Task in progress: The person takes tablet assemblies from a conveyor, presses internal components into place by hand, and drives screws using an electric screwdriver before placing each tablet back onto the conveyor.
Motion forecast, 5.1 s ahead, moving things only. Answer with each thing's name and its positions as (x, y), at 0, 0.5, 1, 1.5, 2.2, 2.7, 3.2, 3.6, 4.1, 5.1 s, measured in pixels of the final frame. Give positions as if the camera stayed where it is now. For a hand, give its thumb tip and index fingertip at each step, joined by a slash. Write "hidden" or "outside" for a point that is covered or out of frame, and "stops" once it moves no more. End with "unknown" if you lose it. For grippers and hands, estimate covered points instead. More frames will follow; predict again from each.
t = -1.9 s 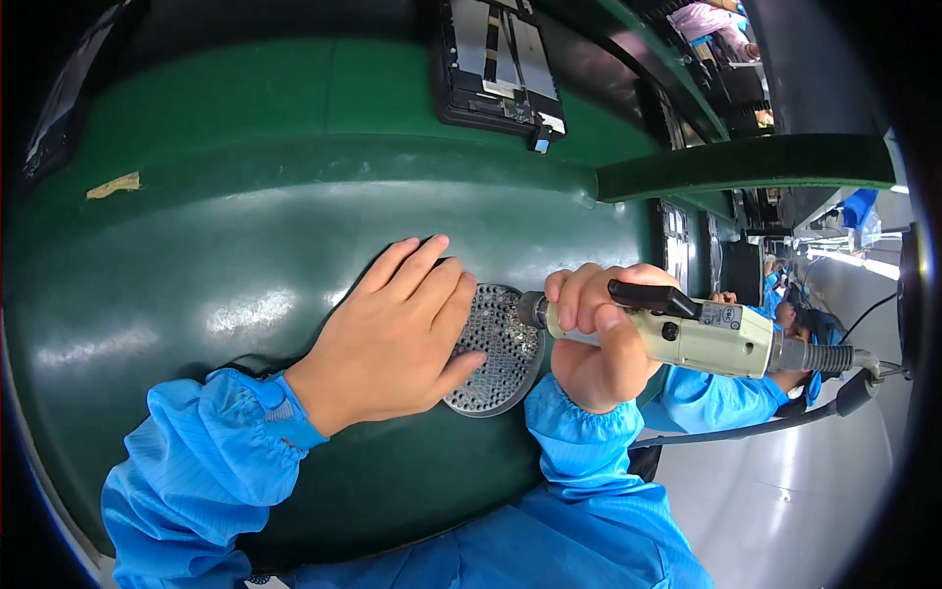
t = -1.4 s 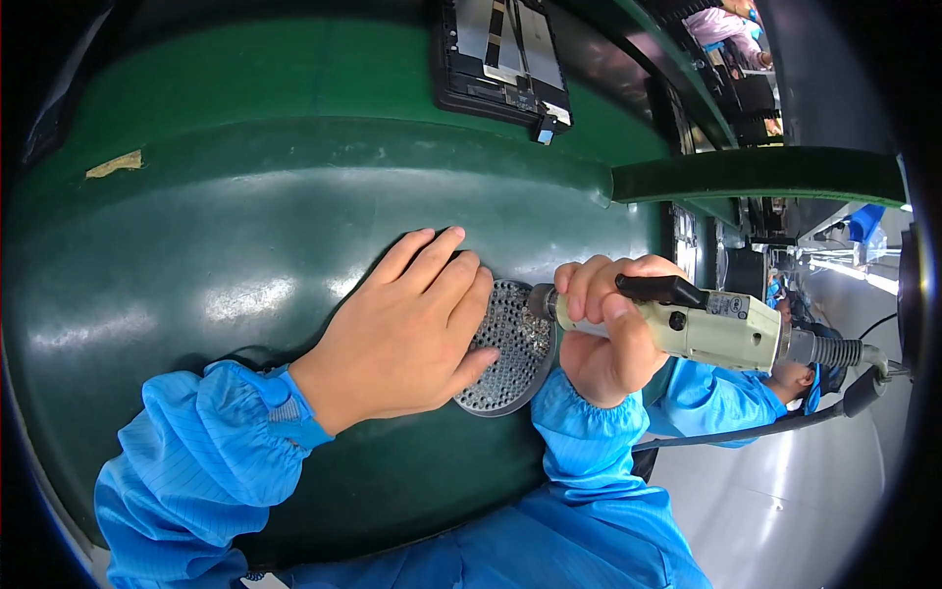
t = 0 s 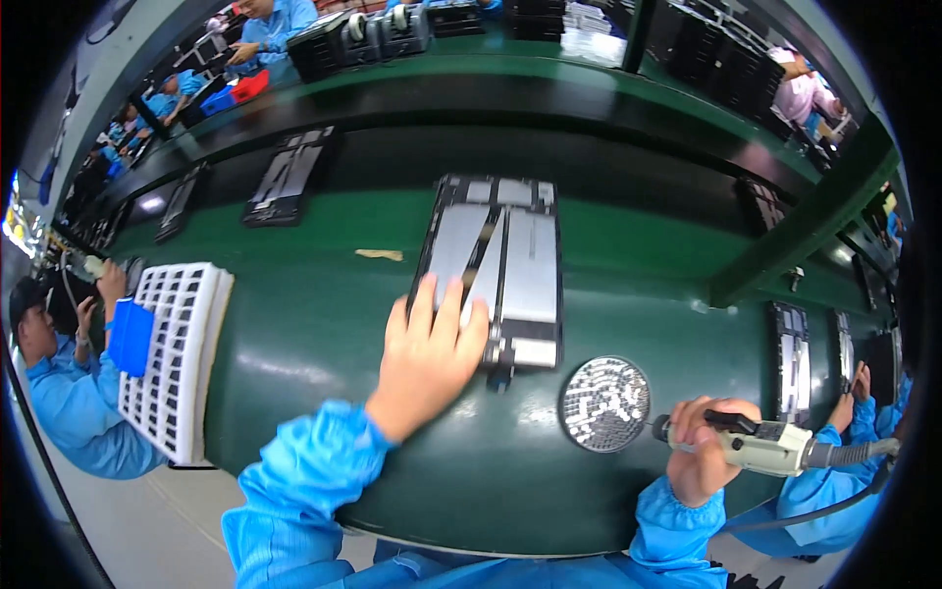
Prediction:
cream electric screwdriver: (751, 445) (740, 442) (736, 445) (724, 445) (587, 449) (577, 448) (559, 440) (568, 452) (733, 364) (704, 343)
black and silver tablet assembly: (492, 272) (460, 360) (470, 349) (460, 349) (458, 347) (453, 350) (454, 351) (454, 338) (500, 332) (482, 330)
left hand: (464, 330)/(479, 299) (447, 454)/(472, 430) (485, 459)/(500, 443) (490, 462)/(498, 449) (502, 466)/(500, 453) (506, 459)/(505, 452) (497, 465)/(499, 451) (484, 450)/(510, 445) (512, 458)/(543, 448) (497, 462)/(531, 450)
right hand: (700, 431)/(726, 402) (682, 428)/(708, 395) (681, 435)/(709, 399) (671, 438)/(695, 400) (553, 468)/(578, 425) (542, 462)/(575, 423) (531, 455)/(555, 420) (528, 461)/(550, 424) (687, 364)/(713, 324) (653, 345)/(679, 308)

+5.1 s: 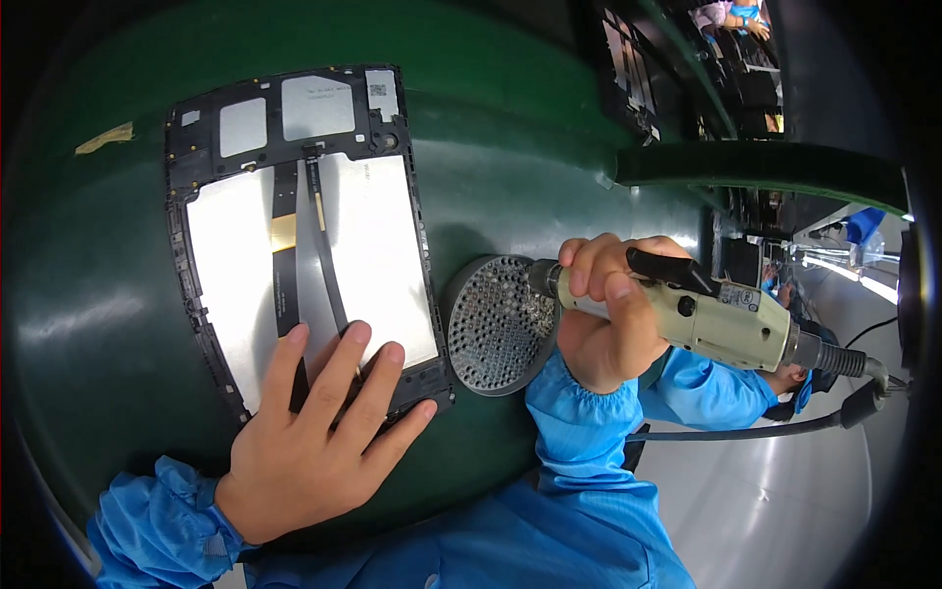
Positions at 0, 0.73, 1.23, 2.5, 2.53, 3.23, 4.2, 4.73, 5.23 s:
cream electric screwdriver: (702, 317) (612, 578) (631, 556) (682, 316) (683, 314) (675, 309) (654, 256) (641, 276) (695, 341)
black and silver tablet assembly: (302, 247) (318, 269) (337, 236) (318, 243) (318, 241) (309, 234) outside stops
black and silver tablet assembly: (629, 68) (629, 68) (629, 68) (629, 68) (629, 68) (629, 68) (601, 36) (637, 60) (532, 414)
left hand: (375, 430)/(419, 410) (390, 449)/(394, 434) (389, 443)/(394, 418) (387, 434)/(398, 436) (387, 434)/(398, 435) (371, 426)/(391, 400) (488, 82)/(526, 45) (478, 29)/(532, 6) (275, 451)/(293, 417)
right hand: (618, 285)/(661, 239) (498, 545)/(566, 521) (470, 511)/(509, 500) (653, 302)/(666, 288) (652, 302)/(666, 289) (636, 294)/(659, 277) (639, 264)/(662, 247) (623, 285)/(646, 261) (648, 342)/(671, 299)

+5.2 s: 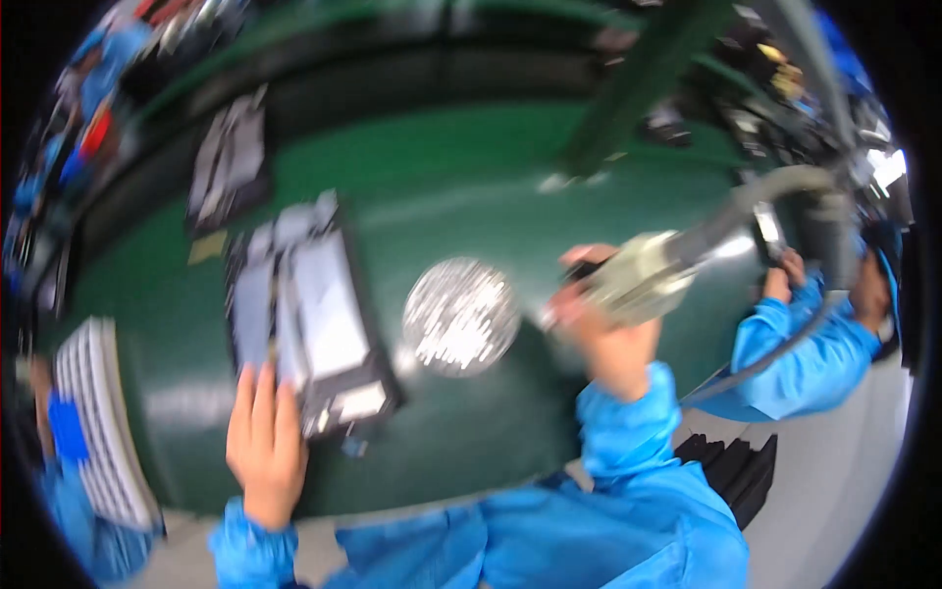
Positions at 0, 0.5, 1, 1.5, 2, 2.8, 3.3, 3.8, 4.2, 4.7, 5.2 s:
cream electric screwdriver: (633, 283) (624, 243) (621, 244) (586, 274) (507, 255) (494, 322) (356, 373) (356, 365) (519, 313) (548, 300) (543, 299)
black and silver tablet assembly: (306, 317) (265, 354) (270, 327) (284, 309) (289, 308) (289, 308) (290, 313) (294, 309) (287, 302) (297, 291) (290, 292)
left hand: (283, 415)/(283, 382) (354, 448)/(368, 429) (362, 427)/(360, 402) (361, 437)/(363, 417) (365, 443)/(363, 427) (380, 422)/(385, 389) (376, 411)/(385, 389) (381, 402)/(386, 383) (373, 410)/(386, 389) (375, 418)/(387, 394) (372, 418)/(384, 396)
right hand: (561, 301)/(577, 253) (567, 251)/(571, 204) (569, 259)/(572, 202) (531, 283)/(545, 218) (467, 273)/(486, 218) (485, 334)/(492, 245) (360, 395)/(371, 352) (364, 393)/(368, 344) (509, 335)/(504, 263) (507, 317)/(527, 258) (501, 317)/(522, 261)

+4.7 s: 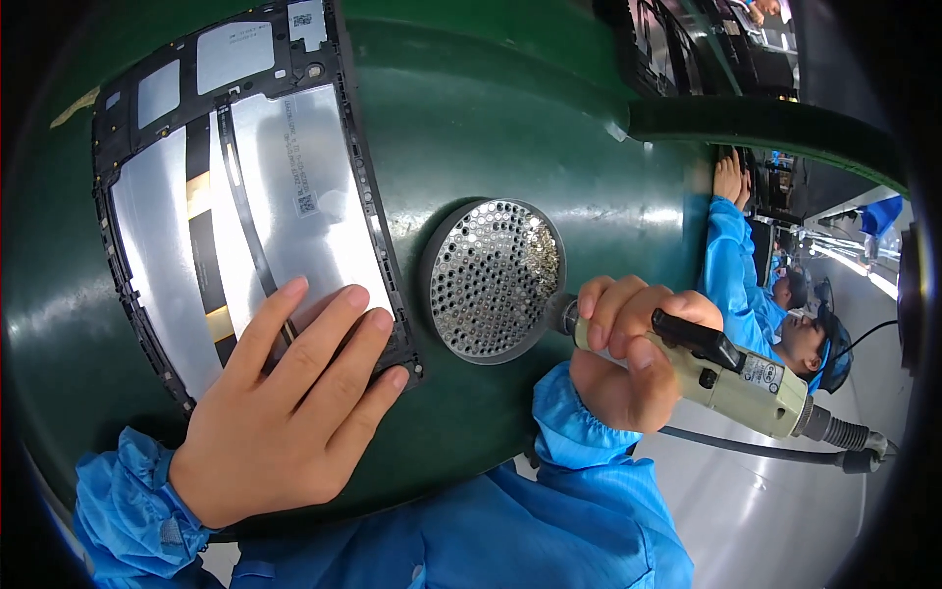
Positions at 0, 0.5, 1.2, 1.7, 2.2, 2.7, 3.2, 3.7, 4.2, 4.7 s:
cream electric screwdriver: (721, 380) (717, 377) outside outside outside (759, 349) (737, 316) (721, 269) (699, 256) (676, 252)
black and silver tablet assembly: (247, 206) (234, 211) (234, 243) (187, 259) (178, 252) (224, 258) (245, 235) (243, 160) outside outside
black and silver tablet assembly: (651, 47) (651, 47) (651, 47) (651, 47) (651, 47) (651, 47) (651, 47) (651, 47) (651, 47) outside
left hand: (353, 409)/(380, 382) (350, 412)/(377, 388) (353, 415)/(361, 396) (337, 427)/(339, 407) (331, 427)/(333, 409) (316, 416)/(322, 406) (299, 403)/(301, 390) (242, 354)/(269, 325) (361, 24)/outside outside
right hand: (643, 356)/(691, 296) (639, 355)/(685, 297) (516, 554)/(591, 518) (426, 578)/(479, 564) (383, 561)/(420, 569) (714, 322)/(745, 265) (692, 280)/(713, 246) (669, 247)/(685, 221) (662, 248)/(677, 226) (650, 242)/(677, 218)

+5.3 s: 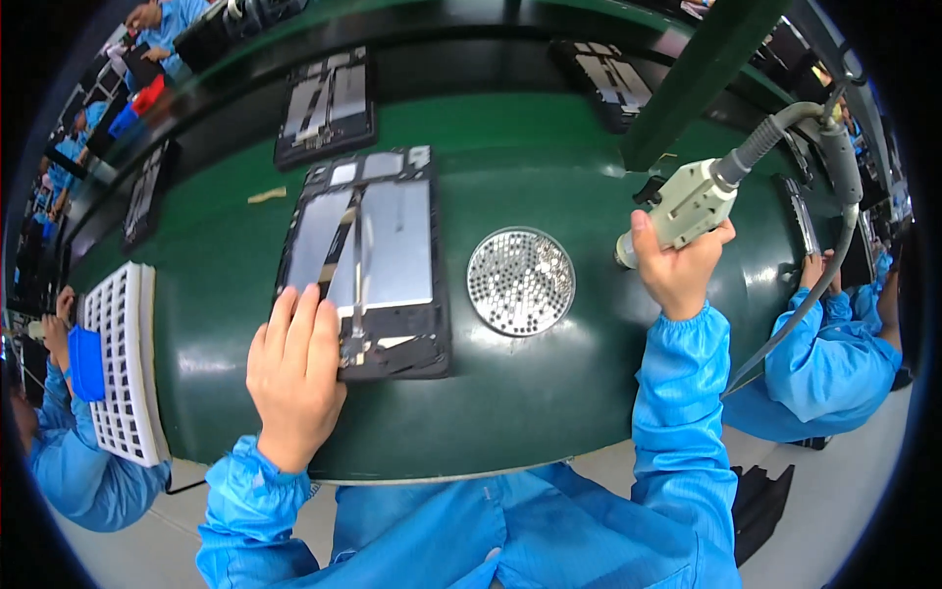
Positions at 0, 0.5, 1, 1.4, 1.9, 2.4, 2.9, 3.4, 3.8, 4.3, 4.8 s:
cream electric screwdriver: (686, 206) (702, 208) (713, 217) (710, 215) (711, 216) (706, 237) (613, 236) (599, 236) (598, 244) (522, 314) (489, 318)
black and silver tablet assembly: (365, 262) (373, 278) (372, 256) (376, 280) (374, 278) (390, 260) (385, 253) (383, 254) (383, 255) (380, 260) (373, 263)
round perforated metal screw tray: (520, 281) (520, 281) (516, 249) stops
left hand: (315, 346)/(326, 296) (454, 397)/(442, 303) (480, 309)/(490, 227) (427, 392)/(430, 370) (412, 387)/(425, 367) (445, 380)/(467, 346) (445, 372)/(471, 352) (450, 367)/(472, 348) (451, 368)/(468, 347) (456, 368)/(462, 345) (456, 370)/(458, 349)
right hand: (634, 223)/(663, 192) (648, 213)/(676, 192) (660, 221)/(673, 205) (657, 218)/(667, 203) (660, 221)/(668, 200) (662, 246)/(666, 180) (574, 262)/(587, 209) (564, 264)/(576, 212) (561, 266)/(577, 211) (496, 362)/(506, 290) (468, 361)/(479, 302)

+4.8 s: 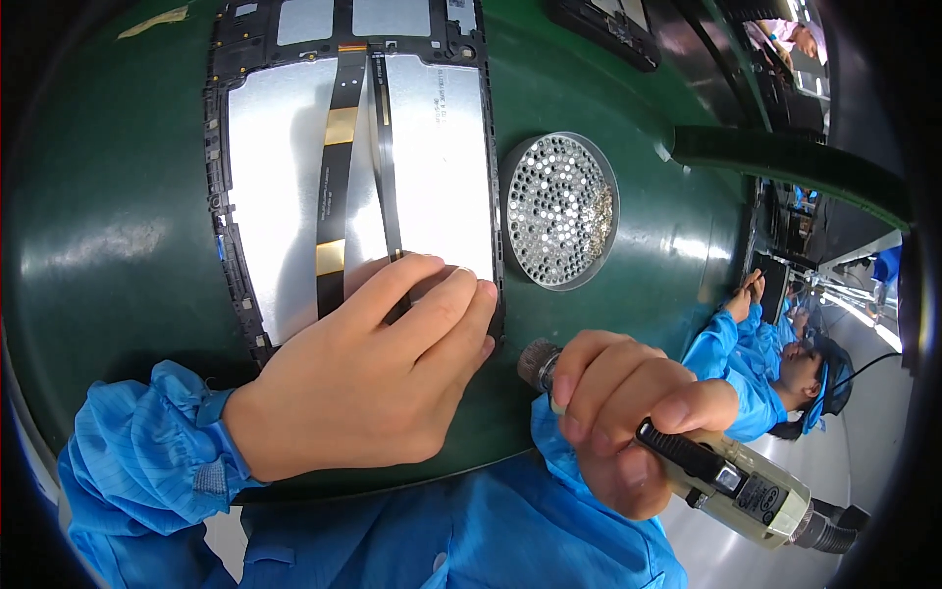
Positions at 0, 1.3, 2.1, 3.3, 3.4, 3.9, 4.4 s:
cream electric screwdriver: (717, 476) (756, 361) (750, 360) (685, 516) (677, 534) (770, 345) (747, 337)
black and silver tablet assembly: (353, 169) (356, 170) (363, 173) (372, 168) (372, 168) (386, 161) (382, 153)
left hand: (457, 363)/(467, 336) (439, 364)/(467, 338) (438, 379)/(445, 349) (433, 362)/(443, 344) (429, 366)/(440, 348) (412, 370)/(444, 348) (425, 371)/(436, 355)
right hand: (618, 473)/(677, 416) (693, 332)/(731, 272) (692, 340)/(731, 284) (550, 477)/(614, 434) (534, 484)/(599, 441) (723, 334)/(755, 284) (677, 321)/(710, 272)

